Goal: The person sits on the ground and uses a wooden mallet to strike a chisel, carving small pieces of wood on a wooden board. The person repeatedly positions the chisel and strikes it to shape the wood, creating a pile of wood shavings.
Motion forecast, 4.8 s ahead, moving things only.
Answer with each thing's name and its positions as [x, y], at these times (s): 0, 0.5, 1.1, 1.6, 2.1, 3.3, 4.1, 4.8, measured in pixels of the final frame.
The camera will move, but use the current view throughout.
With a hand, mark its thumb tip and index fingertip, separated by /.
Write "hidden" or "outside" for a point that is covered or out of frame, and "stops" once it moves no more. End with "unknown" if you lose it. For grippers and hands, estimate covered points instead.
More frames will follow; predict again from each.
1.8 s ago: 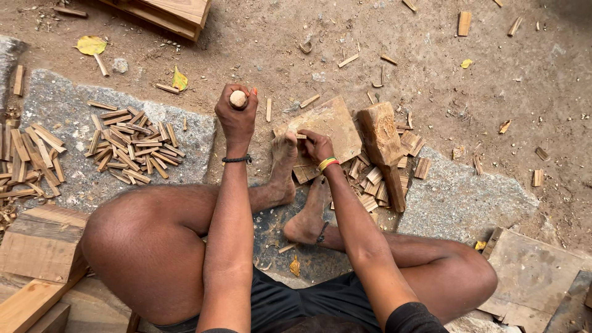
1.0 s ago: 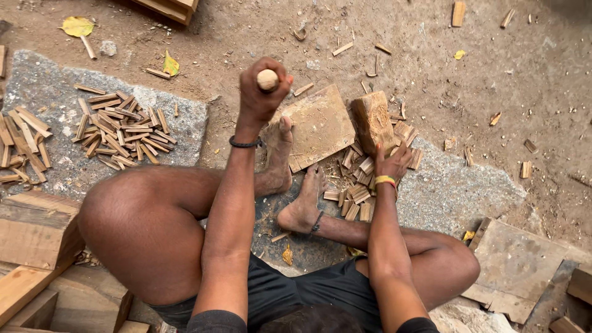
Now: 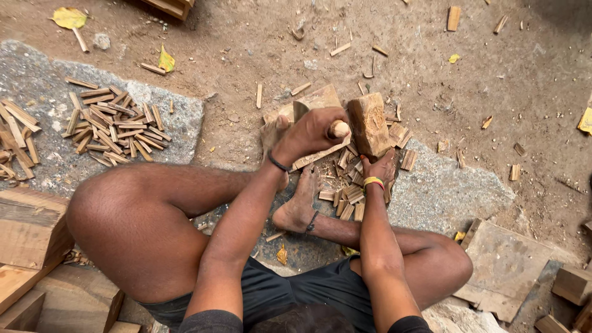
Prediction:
chisel with round wooden handle: [339, 130] [303, 86] [349, 105] [321, 72] [315, 85] hidden hidden hidden
wooden mallet: [372, 132] [380, 133] [559, 250] [421, 237] [435, 235] [336, 159] [332, 164] [336, 159]
left hand: [346, 133]/[343, 122] [324, 97]/[313, 95] [356, 113]/[349, 103] [334, 88]/[325, 82] [328, 104]/[319, 93] [326, 121]/[322, 113] [318, 118]/[323, 105] [314, 116]/[315, 105]
right hand: [364, 159]/[396, 149] [367, 157]/[392, 152] [456, 202]/[468, 202] [377, 219]/[404, 210] [380, 200]/[413, 193] [367, 160]/[402, 130] [352, 166]/[389, 139] [348, 165]/[383, 136]

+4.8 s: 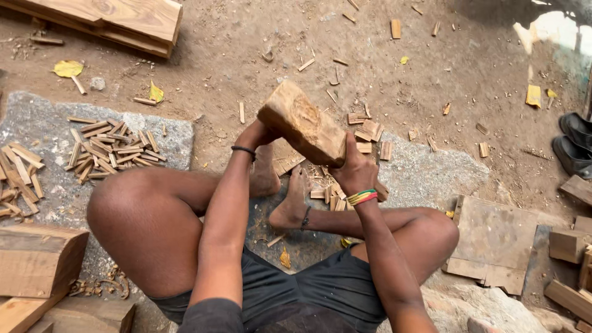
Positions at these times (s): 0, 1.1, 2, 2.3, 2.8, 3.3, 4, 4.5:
chisel with round wooden handle: hidden [283, 93] [288, 113] [288, 111] [277, 111] [272, 125] [297, 87] [238, 92]
wooden mallet: [312, 130] [369, 147] [354, 148] [353, 149] [364, 106] [345, 119] [337, 123] [336, 122]
left hand: [291, 132]/[290, 123] [303, 100]/[295, 98] [299, 121]/[294, 113] [299, 122]/[292, 114] [293, 124]/[286, 111] [284, 132]/[277, 125] [319, 96]/[307, 85] unknown
right hand: [329, 164]/[350, 130] [361, 188]/[391, 168] [351, 189]/[384, 166] [350, 189]/[383, 165] [352, 153]/[399, 131] [348, 162]/[383, 132] [339, 157]/[358, 145] [335, 154]/[356, 144]

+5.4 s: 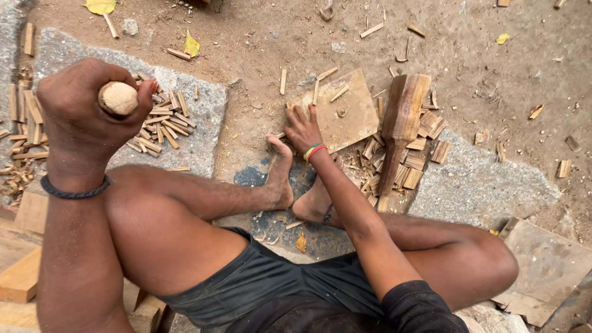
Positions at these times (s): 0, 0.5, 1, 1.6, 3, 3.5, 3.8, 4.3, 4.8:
chisel with round wooden handle: [118, 99] [115, 97] [118, 93] [95, 55] [208, 82] [225, 67] [241, 73] [271, 75] [287, 115]
small flat dark wood piece: hidden hidden hidden hidden [529, 176] [545, 255] [531, 262] [518, 257] [507, 183]
few thin split wood sticks: [327, 93] [322, 88] [302, 86] hidden hidden hidden hidden hidden hidden
left hand: [145, 85]/[124, 89] [151, 83]/[126, 79] [154, 72]/[122, 74] [117, 53]/[99, 54] [235, 87]/[216, 81] [249, 78]/[227, 69] [267, 83]/[249, 63] [288, 86]/[270, 69] [304, 123]/[287, 110]
right hand: [289, 131]/[289, 127] [316, 96]/[323, 98] [300, 95]/[313, 94] [351, 60]/[355, 58] [527, 183]/[539, 177] [570, 266]/[567, 244] [529, 273]/[540, 262] [517, 270]/[530, 261] [511, 185]/[523, 175]

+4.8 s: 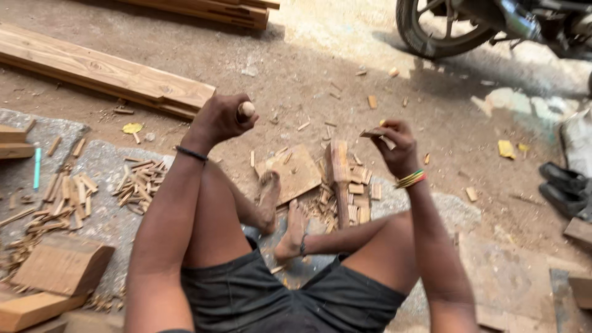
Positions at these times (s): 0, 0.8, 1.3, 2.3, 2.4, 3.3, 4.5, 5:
chisel with round wooden handle: [246, 110] [178, 99] [175, 99] [291, 107] [293, 119] [301, 135] hidden [289, 141]
wooden mallet: [340, 174] [340, 174] [340, 174] [337, 160] [339, 161] [336, 159] [315, 149] [356, 133]
small flat dark wood piece: [372, 134] [278, 164] [282, 166] hidden hidden hidden hidden hidden
left hand: [256, 114]/[246, 107] [201, 100]/[187, 95] [196, 101]/[184, 98] [305, 106]/[298, 105] [306, 116]/[299, 115] [310, 135]/[303, 131] [299, 153]/[297, 152] [299, 145]/[293, 143]
right hand: [374, 134]/[376, 127] [285, 163]/[280, 158] [286, 164]/[283, 158] [332, 181]/[351, 181] [332, 182]/[351, 181] [326, 185]/[346, 181] [338, 169]/[348, 139] [344, 170]/[375, 142]

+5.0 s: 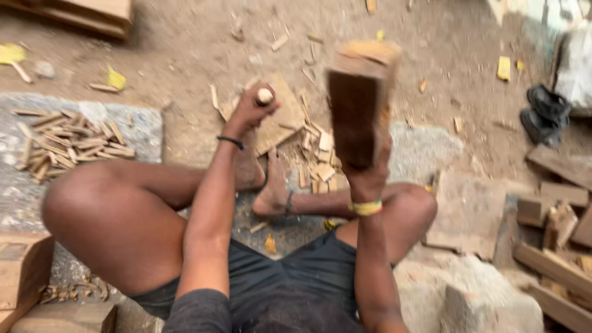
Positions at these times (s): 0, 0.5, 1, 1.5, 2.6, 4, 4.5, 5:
chisel with round wooden handle: [265, 96] [269, 83] [265, 83] [257, 79] [266, 79] [265, 95] [269, 75] [266, 80]
wooden mallet: [361, 106] [403, 114] [393, 110] [380, 110] [370, 108] [338, 95] [372, 109] [367, 103]
left hand: [278, 101]/[270, 98] [283, 88]/[274, 86] [281, 88]/[270, 86] [277, 89]/[268, 87] [282, 84]/[273, 83] [277, 105]/[271, 98] [285, 89]/[274, 82] [282, 94]/[270, 86]
right hand: [341, 152]/[387, 129] [352, 156]/[377, 147] [346, 157]/[379, 143] [341, 160]/[384, 139] [338, 157]/[387, 134] [334, 143]/[376, 115] [346, 158]/[389, 134] [345, 155]/[392, 131]

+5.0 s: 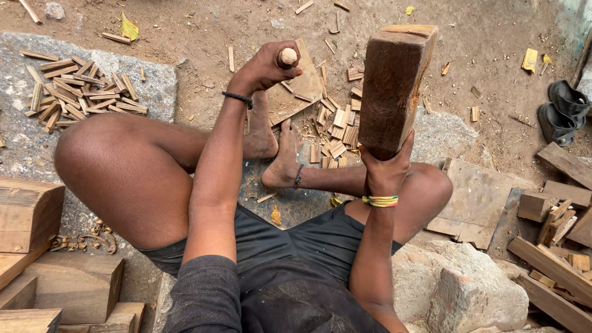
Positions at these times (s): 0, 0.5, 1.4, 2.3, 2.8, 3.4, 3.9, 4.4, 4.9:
chisel with round wooden handle: [288, 57] [287, 49] hidden [354, 3] outside outside outside outside outside
wooden mallet: [394, 94] [385, 84] [324, 84] [467, 116] [372, 127] [366, 133] stops
few thin dark split wood sticks: hidden hidden hidden [282, 83] [282, 83] [282, 83] [282, 83] [282, 86] [305, 81]
left hand: [302, 74]/[292, 65] [304, 63]/[295, 56] [289, 89]/[287, 74] [375, 17]/outside outside outside outside outside outside
right hand: [361, 147]/[414, 127] [355, 138]/[412, 118] [342, 138]/[375, 100] [453, 146]/[485, 130] [390, 161]/[394, 157] [419, 83]/[430, 71] [350, 75]/[355, 58] [281, 93]/[282, 91] [311, 90]/[316, 84]

